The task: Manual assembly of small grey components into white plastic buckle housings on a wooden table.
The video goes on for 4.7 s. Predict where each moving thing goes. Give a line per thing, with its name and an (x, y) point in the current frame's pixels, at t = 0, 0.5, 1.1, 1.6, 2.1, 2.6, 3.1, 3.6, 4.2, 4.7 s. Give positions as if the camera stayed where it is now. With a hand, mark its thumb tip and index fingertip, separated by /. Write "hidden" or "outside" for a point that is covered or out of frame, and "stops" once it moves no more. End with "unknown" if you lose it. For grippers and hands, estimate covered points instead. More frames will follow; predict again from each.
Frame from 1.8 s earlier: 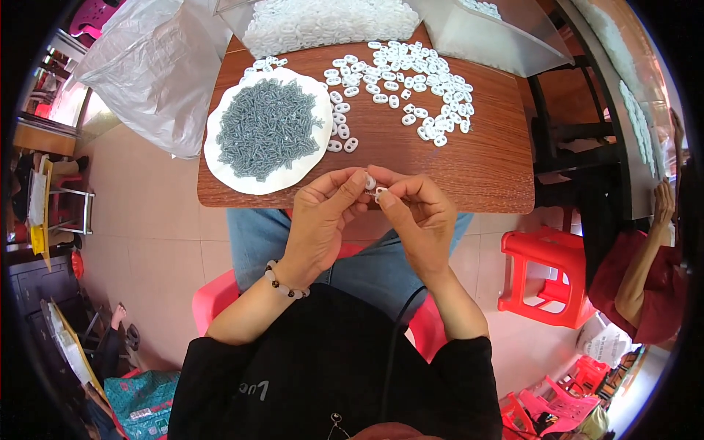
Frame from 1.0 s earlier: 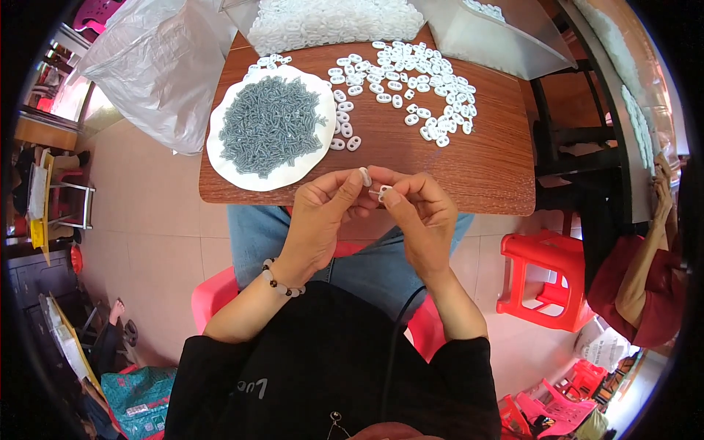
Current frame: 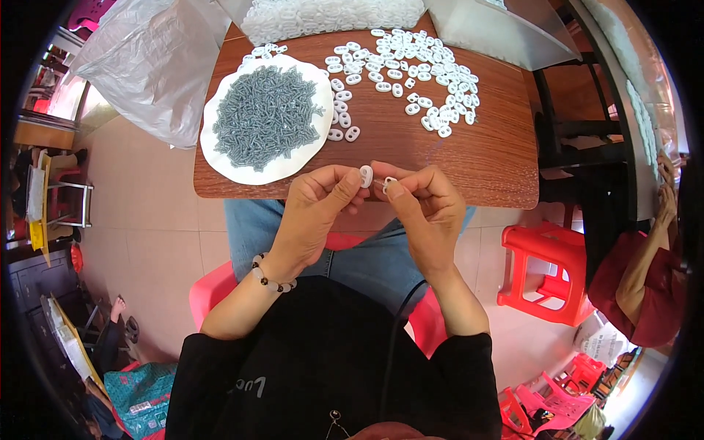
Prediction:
white oval buckle housing: (365, 176) (370, 180) (374, 197) (381, 201) (407, 199) (404, 204) (401, 206) (399, 203) (403, 184) (403, 169)
small white buckle insert: (388, 184) (386, 185) (379, 206) (385, 210) (410, 211) (406, 214) (402, 214) hidden hidden hidden
left hand: (356, 176)/(368, 181) (359, 178)/(370, 186) (368, 199)/(368, 203) (373, 193)/(380, 202) (395, 197)/(402, 207) (398, 203)/(388, 227) (394, 207)/(392, 222) (389, 204)/(389, 220) (390, 176)/(396, 200) (379, 152)/(395, 181)
right hand: (394, 187)/(399, 189) (393, 189)/(394, 191) (382, 210)/(375, 180) (382, 227)/(367, 182) (403, 224)/(393, 169) (401, 226)/(388, 182) (398, 226)/(384, 187) (393, 215)/(383, 191) (417, 203)/(396, 154) (406, 181)/(397, 151)

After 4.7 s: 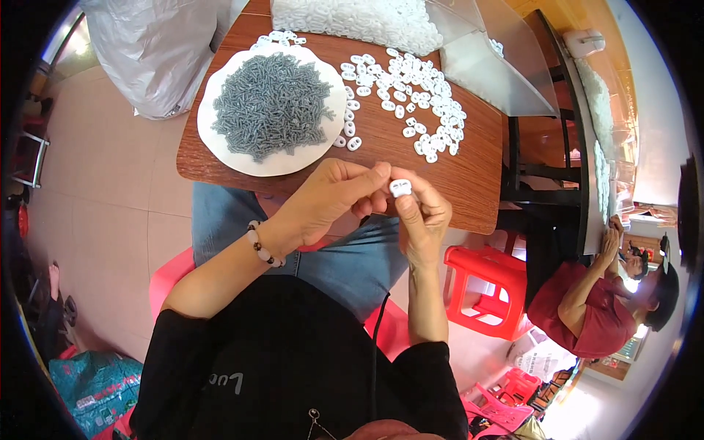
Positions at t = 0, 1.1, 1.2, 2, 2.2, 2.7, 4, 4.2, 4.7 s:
white oval buckle housing: (409, 132) (405, 136) (397, 145) stops
small white buckle insert: (411, 121) (408, 120) (407, 121) (417, 136) (420, 141) (428, 155) (401, 166) (392, 170) (358, 138)
left hand: (383, 168)/(389, 196) (374, 167)/(365, 199) (374, 168)/(365, 199) (366, 167)/(360, 194) (370, 183)/(367, 198) (309, 115)/(308, 113) (337, 124)/(336, 129) (365, 151)/(365, 160) (332, 111)/(337, 121)
right hand: (404, 198)/(396, 169) (415, 125)/(418, 116) (414, 126)/(417, 117) (402, 121)/(405, 116) (405, 118)/(411, 116) (417, 148)/(417, 146) (391, 171)/(388, 164) (387, 175)/(384, 168) (360, 137)/(352, 127)

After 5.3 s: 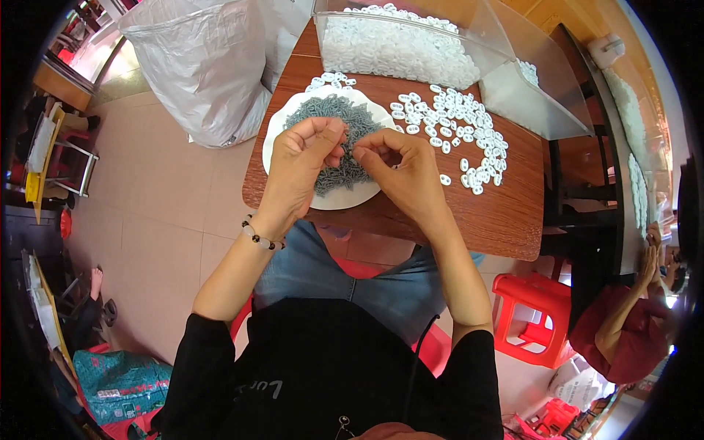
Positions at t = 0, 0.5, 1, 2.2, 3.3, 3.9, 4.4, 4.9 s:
small white buckle insert: (383, 160) (363, 147) (358, 155) (434, 224) (446, 225) (440, 226) stops
left hand: (337, 126)/(346, 129) (345, 133)/(348, 132) (344, 137)/(346, 138) (433, 211)/(435, 217) (438, 216)/(436, 222) stops
right hand: (361, 154)/(359, 149) (371, 142)/(362, 143) (361, 138)/(353, 148) (441, 224)/(437, 214) (450, 228)/(449, 234) (443, 228)/(445, 235) stops

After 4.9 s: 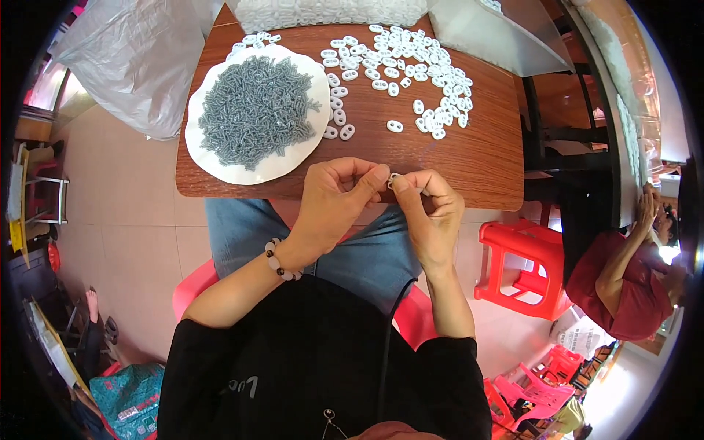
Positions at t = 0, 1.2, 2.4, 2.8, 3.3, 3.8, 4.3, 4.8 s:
white oval buckle housing: (395, 126) hidden (399, 178) (399, 179) (397, 180) (399, 181) (407, 198) (409, 212)
small white buckle insert: (393, 180) (446, 185) (418, 190) (417, 189) (415, 191) (411, 189) (411, 205) (412, 221)
small grey spring: hidden (438, 180) (410, 186) (409, 185) (408, 187) hidden hidden hidden
left hand: (385, 170)/(388, 178) (406, 136)/(401, 125) (393, 173)/(402, 178) (393, 174)/(402, 179) (390, 174)/(400, 179) (397, 176)/(403, 181) (402, 191)/(405, 201) (410, 208)/(404, 221)
right hand: (399, 182)/(398, 190) (453, 187)/(448, 194) (425, 190)/(426, 198) (422, 190)/(423, 198) (420, 192)/(422, 198) (417, 191)/(417, 197) (416, 204)/(417, 211) (416, 229)/(403, 180)

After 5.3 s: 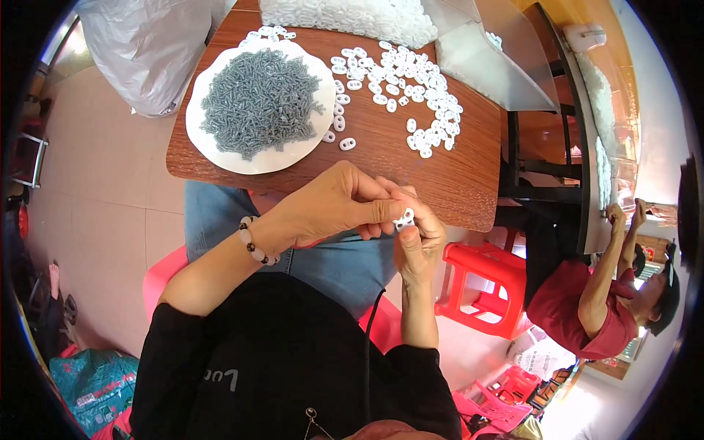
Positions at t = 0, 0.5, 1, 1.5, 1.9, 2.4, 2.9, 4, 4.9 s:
white oval buckle housing: (405, 216) (406, 214) (408, 218) (409, 221) (411, 224) (406, 210) (397, 203) (537, 59) hidden
left hand: (405, 208)/(394, 229) (402, 211)/(396, 228) (403, 223)/(392, 237) (400, 227)/(399, 236) (404, 227)/(400, 241) (402, 212)/(401, 225) (388, 193)/(391, 214) (370, 182)/(377, 194) (370, 183)/(377, 195)
right hand: (406, 234)/(391, 192) (408, 233)/(391, 197) (409, 236)/(392, 201) (412, 235)/(390, 208) (413, 236)/(393, 211) (411, 226)/(393, 196) (422, 220)/(386, 180) (541, 63)/(547, 59) (410, 103)/(409, 96)

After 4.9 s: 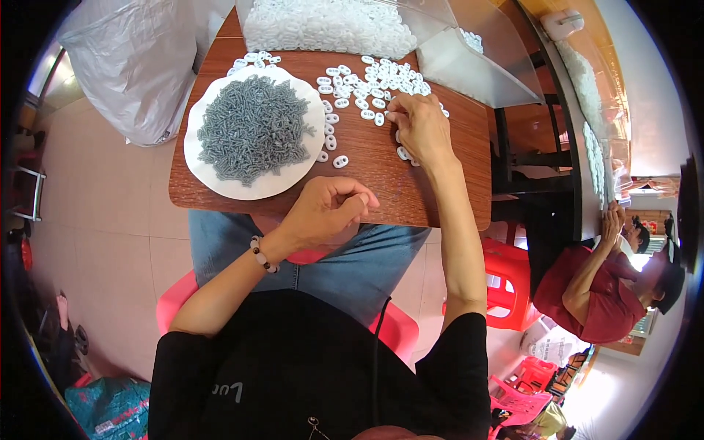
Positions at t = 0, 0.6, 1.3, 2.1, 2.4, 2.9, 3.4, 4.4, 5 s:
small white buckle insert: (388, 113) (394, 147) (401, 194) (389, 198) (388, 197) (384, 200) (363, 189) hidden hidden
left hand: (366, 198)/(374, 208) (370, 204)/(376, 210) (261, 131)/(258, 116) (273, 127)/(268, 121) (269, 117)/(266, 113) (265, 107)/(271, 107) (279, 112)/(286, 114) (293, 132)/(293, 134) (280, 125)/(277, 139)
right hand: (398, 115)/(397, 108) (422, 136)/(422, 136) (406, 195)/(402, 187) (394, 199)/(391, 193) (392, 198)/(390, 193) (388, 201)/(386, 198) (370, 188)/(365, 182) (308, 136)/(304, 145) (297, 135)/(301, 141)

